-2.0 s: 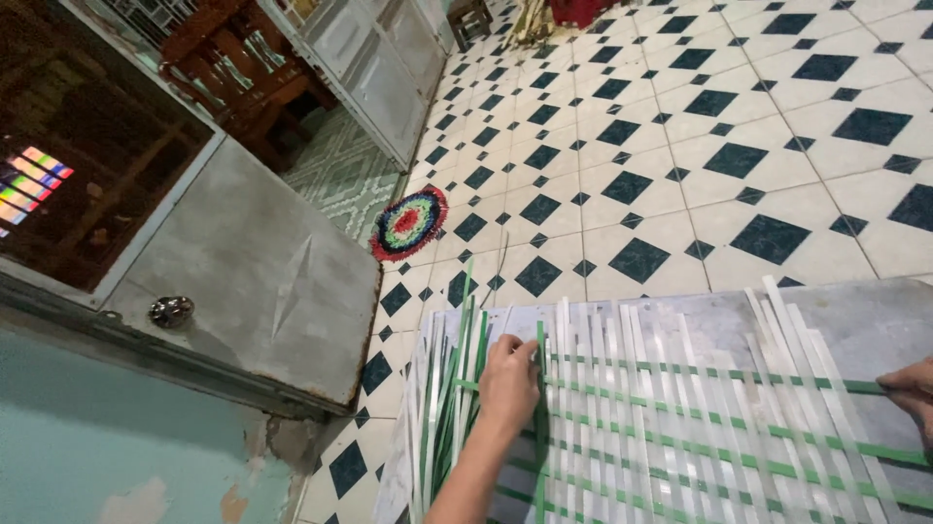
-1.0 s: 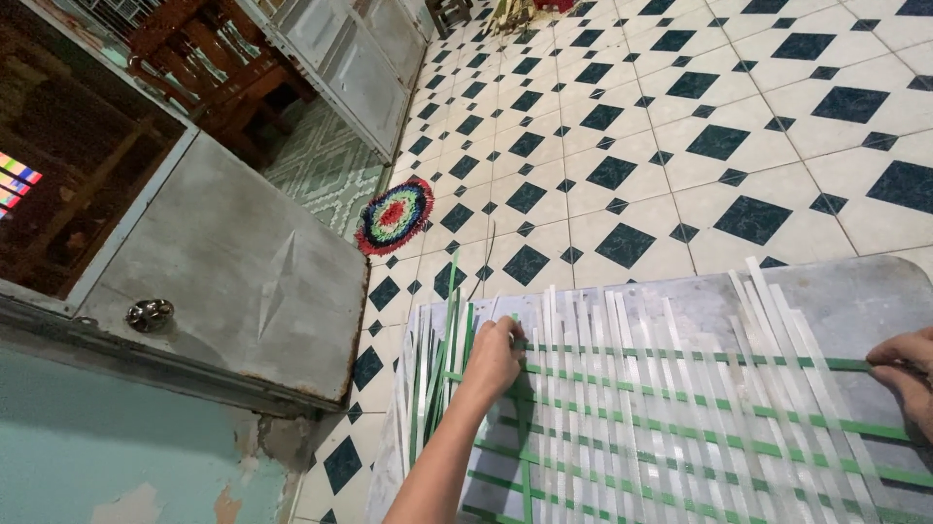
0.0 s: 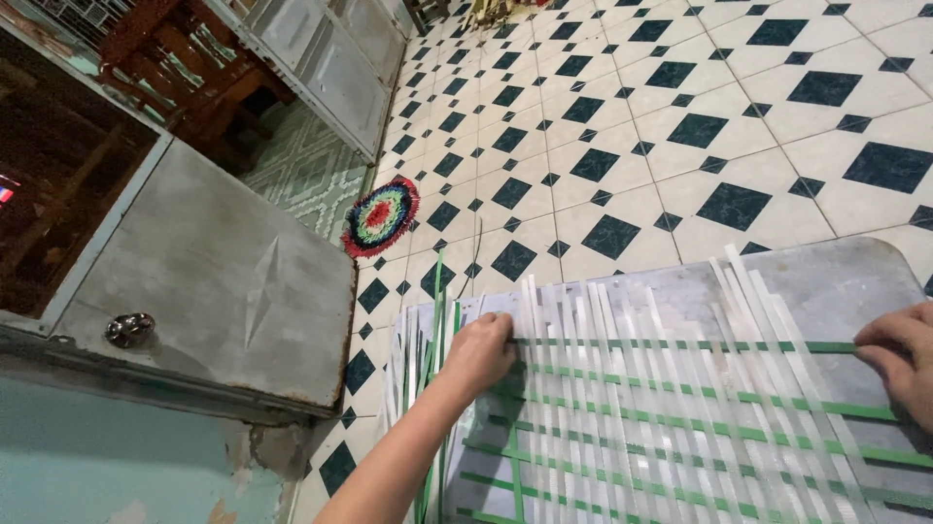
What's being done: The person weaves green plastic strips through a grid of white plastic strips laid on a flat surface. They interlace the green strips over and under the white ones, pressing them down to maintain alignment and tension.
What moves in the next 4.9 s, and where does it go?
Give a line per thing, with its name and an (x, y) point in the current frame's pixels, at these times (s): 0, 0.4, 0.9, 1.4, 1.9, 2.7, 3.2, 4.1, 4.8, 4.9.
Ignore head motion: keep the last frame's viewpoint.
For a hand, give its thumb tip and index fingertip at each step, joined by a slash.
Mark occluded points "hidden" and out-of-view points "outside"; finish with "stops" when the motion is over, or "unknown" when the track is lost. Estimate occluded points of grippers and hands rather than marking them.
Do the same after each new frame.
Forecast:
woven mat of white and green plastic strips: (663, 444) (663, 444) (663, 444) (663, 444) (701, 394) (772, 376) (776, 377) (764, 410) (736, 408) (736, 412)
green plastic strip: (678, 345) (665, 342) (666, 327) (672, 331) (704, 298) (867, 247) outside outside outside outside
left hand: (499, 345)/(504, 338) (500, 364)/(500, 357) (554, 357)/(522, 333) (555, 360)/(533, 347) (687, 398)/(644, 323) outside/(626, 474) (593, 459)/(575, 385) outside/(628, 430) outside outside/(926, 313)
right hand: (859, 347)/(862, 340) (850, 342)/(845, 333) (838, 331)/(833, 317) (850, 333)/(848, 328) (760, 407)/(751, 328) (836, 377)/(873, 318) (831, 435)/outside (724, 408)/(770, 326) outside outside

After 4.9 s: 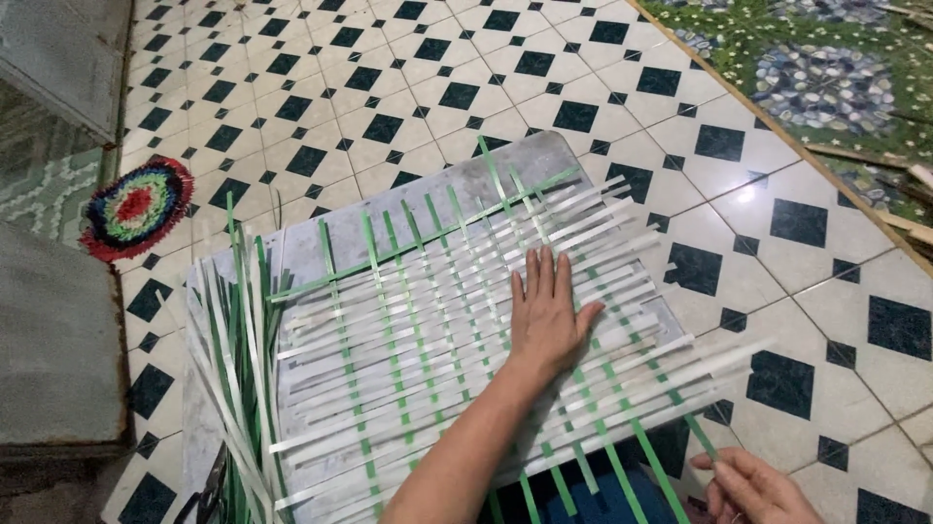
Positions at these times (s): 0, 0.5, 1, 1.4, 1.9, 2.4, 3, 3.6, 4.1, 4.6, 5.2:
green plastic strip: (627, 327) (614, 312) (601, 297) (592, 301) (614, 301) stops
left hand: (601, 298)/(563, 254) (589, 302)/(553, 258) (591, 294)/(555, 253) (587, 301)/(552, 256) (594, 299)/(558, 255) (607, 313)/(562, 259) (640, 353)/(568, 263) (640, 352)/(568, 262) (637, 350)/(569, 260) (629, 359)/(570, 266) (642, 358)/(571, 269)

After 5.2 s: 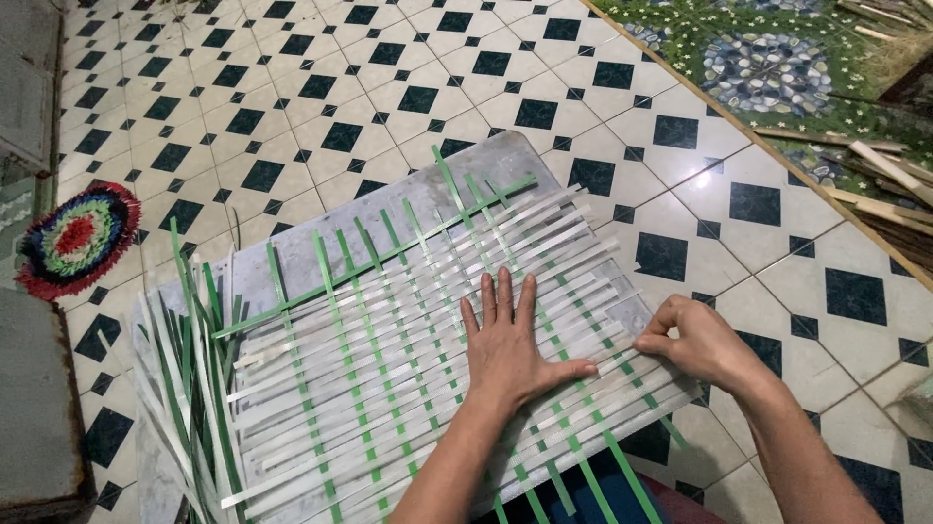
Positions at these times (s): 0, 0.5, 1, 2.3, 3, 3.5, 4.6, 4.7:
white plastic strip: (510, 444) (510, 444) (510, 444) (481, 449) (465, 452) (469, 454) (487, 461) (483, 458)
left hand: (606, 369)/(530, 278) (608, 372)/(533, 277) (611, 364)/(532, 275) (611, 374)/(534, 278) (604, 376)/(528, 279) (607, 372)/(530, 277) (618, 377)/(539, 282) (622, 390)/(547, 292)
right hand: (637, 342)/(648, 350) (632, 344)/(646, 352) (643, 334)/(658, 347) (655, 344)/(675, 356) (644, 356)/(655, 365) (664, 358)/(649, 357) (694, 325)/(700, 329) (688, 332)/(696, 331)

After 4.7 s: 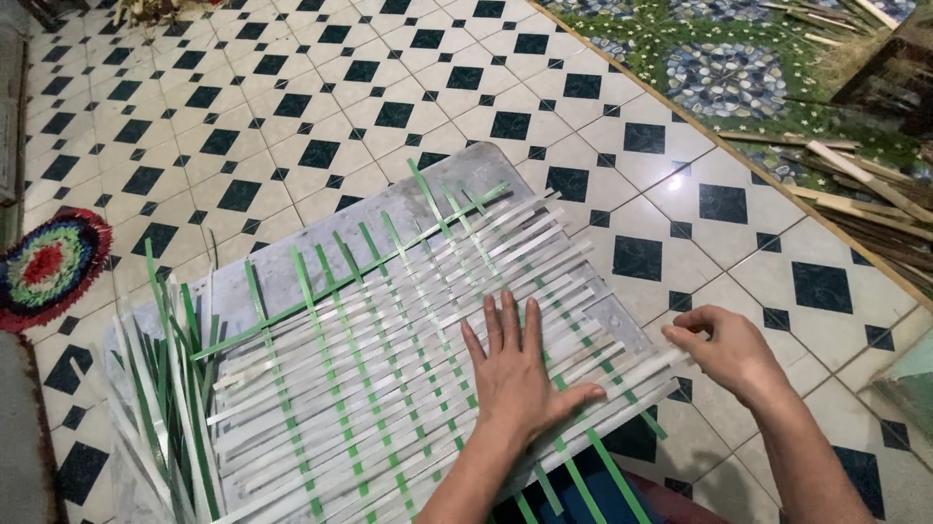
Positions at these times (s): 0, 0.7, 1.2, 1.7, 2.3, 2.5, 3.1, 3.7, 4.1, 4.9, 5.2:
right hand: (667, 327)/(674, 326) (646, 343)/(649, 345) (643, 343)/(643, 355) (634, 350)/(642, 362) (634, 356)/(645, 363) (634, 357)/(642, 364) (643, 366)/(646, 364) (669, 336)/(677, 346) (673, 336)/(673, 351) (655, 346)/(660, 353) (652, 354)/(660, 371)

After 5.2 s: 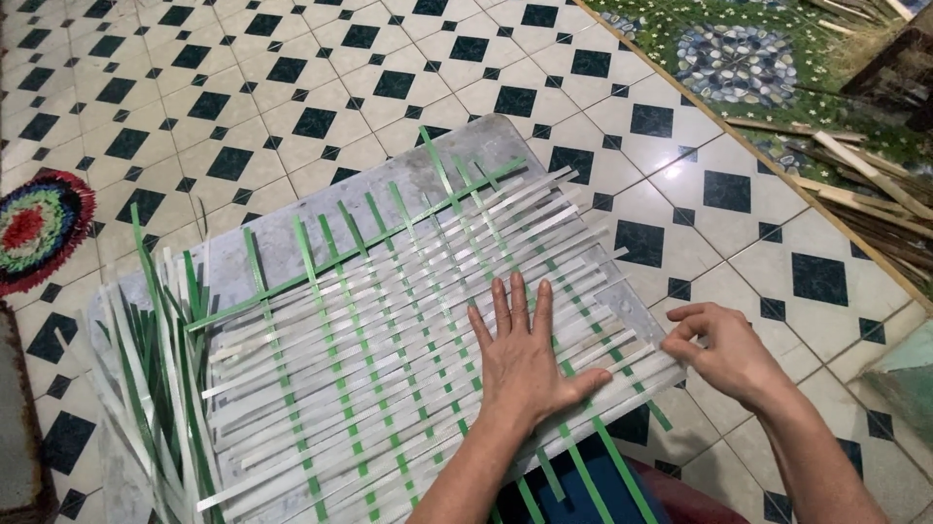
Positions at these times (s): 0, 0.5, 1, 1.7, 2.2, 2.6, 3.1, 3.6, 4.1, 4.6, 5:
white plastic strip: (469, 456) (478, 457) (471, 465) (469, 463) (467, 463) (468, 458) (465, 460) (470, 466) (472, 468) (473, 466) (493, 462)
left hand: (612, 371)/(543, 280) (615, 371)/(544, 281) (617, 370)/(545, 279) (619, 370)/(546, 280) (618, 370)/(547, 281) (621, 368)/(548, 279) (620, 368)/(545, 279) (619, 368)/(548, 279) (621, 367)/(550, 280) (635, 377)/(553, 277) (649, 383)/(553, 280)
right hand: (661, 344)/(669, 361) (705, 324)/(704, 320) (688, 338)/(694, 354) (663, 345)/(683, 357) (660, 350)/(669, 367) (660, 348)/(667, 356) (668, 348)/(672, 357) (681, 348)/(689, 356) (670, 357)/(677, 367) (668, 357)/(675, 363) (715, 340)/(717, 345)

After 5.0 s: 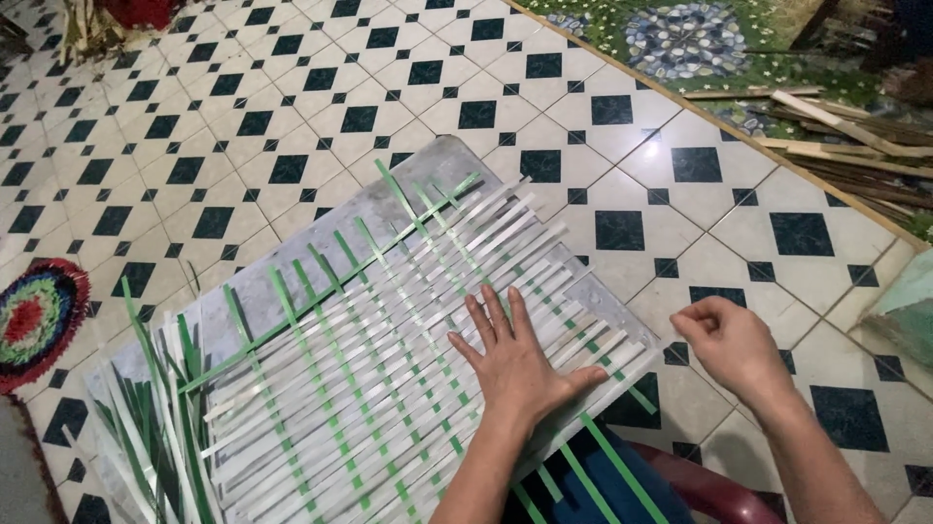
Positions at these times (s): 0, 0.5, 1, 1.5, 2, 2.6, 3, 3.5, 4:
left hand: (610, 370)/(509, 286) (609, 368)/(509, 286) (609, 370)/(508, 286) (610, 368)/(509, 283) (606, 374)/(511, 285) (600, 365)/(506, 281) (599, 364)/(506, 280) (601, 365)/(503, 291) (611, 350)/(569, 286)
right hand: (674, 317)/(680, 321) (658, 329)/(663, 345) (646, 347)/(660, 356) (669, 345)/(665, 341) (652, 353)/(654, 374) (650, 353)/(660, 376) (648, 351)/(657, 374) (658, 373)/(627, 318) (660, 398)/(623, 327)

